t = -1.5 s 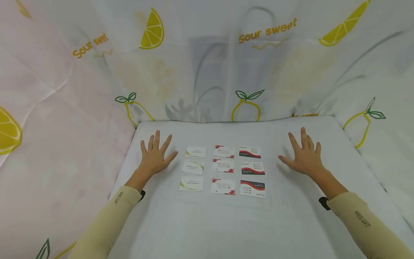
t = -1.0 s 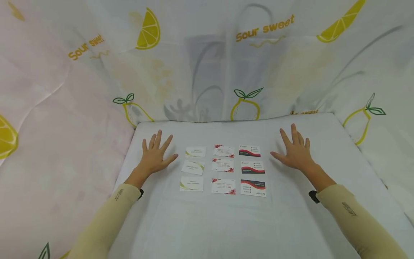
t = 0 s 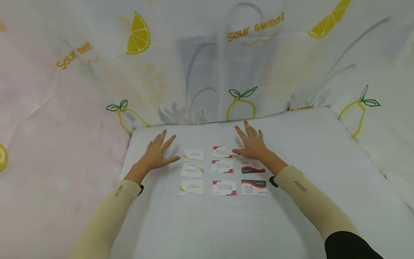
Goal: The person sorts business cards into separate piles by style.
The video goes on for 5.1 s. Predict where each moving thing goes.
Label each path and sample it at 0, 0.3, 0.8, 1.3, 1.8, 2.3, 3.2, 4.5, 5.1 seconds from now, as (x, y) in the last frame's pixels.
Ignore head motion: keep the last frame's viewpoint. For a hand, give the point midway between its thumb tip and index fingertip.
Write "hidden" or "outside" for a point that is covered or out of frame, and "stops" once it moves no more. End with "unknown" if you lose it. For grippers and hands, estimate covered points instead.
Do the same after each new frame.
left hand: (173, 147) (177, 147) (183, 154) (184, 156) (183, 155) (183, 154) stops
right hand: (231, 139) (215, 142) (200, 148) (195, 155) (195, 155) (195, 153) (193, 152) stops

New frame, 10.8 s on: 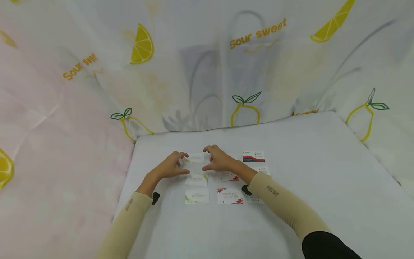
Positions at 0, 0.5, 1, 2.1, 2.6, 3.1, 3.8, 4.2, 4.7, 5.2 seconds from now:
white and yellow business card: (197, 180) (197, 180) (197, 180) (196, 178) (196, 177) (196, 176) (195, 172) (194, 169) (193, 163) (194, 156)
left hand: (185, 165) (184, 170) (187, 176) (188, 177) (188, 177) (189, 176) (187, 173) (186, 171) (186, 165) (185, 157)
right hand: (199, 160) (199, 165) (200, 174) (200, 179) (200, 177) (200, 173) (197, 172) (196, 170) (195, 164) (195, 156)

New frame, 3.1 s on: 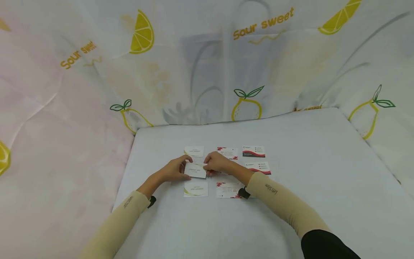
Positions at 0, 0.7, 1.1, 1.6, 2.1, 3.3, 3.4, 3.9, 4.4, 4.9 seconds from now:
white and yellow business card: (195, 170) (195, 166) (194, 164) (193, 158) (193, 151) stops
left hand: (188, 171) (187, 167) (186, 165) (186, 159) (185, 151) stops
right hand: (200, 167) (197, 166) (196, 165) (195, 158) (195, 151) stops

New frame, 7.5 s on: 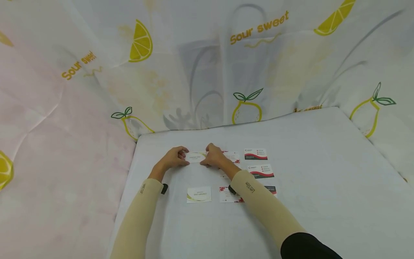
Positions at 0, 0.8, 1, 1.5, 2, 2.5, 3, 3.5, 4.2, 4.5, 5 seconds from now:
left hand: (185, 158) (185, 158) (185, 158) (185, 158) (186, 157) (184, 166) (187, 175) (186, 184) (191, 193) stops
right hand: (199, 157) (199, 157) (199, 158) (199, 156) (198, 158) (198, 165) (198, 174) (201, 183) (200, 192) stops

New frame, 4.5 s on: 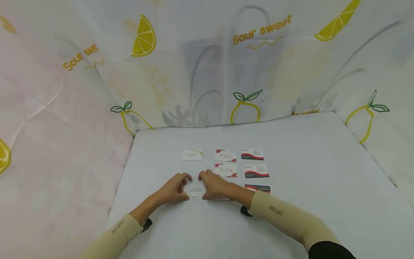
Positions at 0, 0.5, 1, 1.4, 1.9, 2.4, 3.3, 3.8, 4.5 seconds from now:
white and yellow business card: (195, 191) (194, 190) (194, 188) (195, 185) (194, 180) (194, 174) (194, 157) stops
left hand: (187, 190) (186, 192) (186, 188) (186, 187) (185, 182) (185, 176) (185, 158) (185, 154) (184, 155)
right hand: (197, 191) (196, 190) (197, 182) (198, 180) (196, 182) (195, 175) (195, 158) (194, 154) (194, 155)

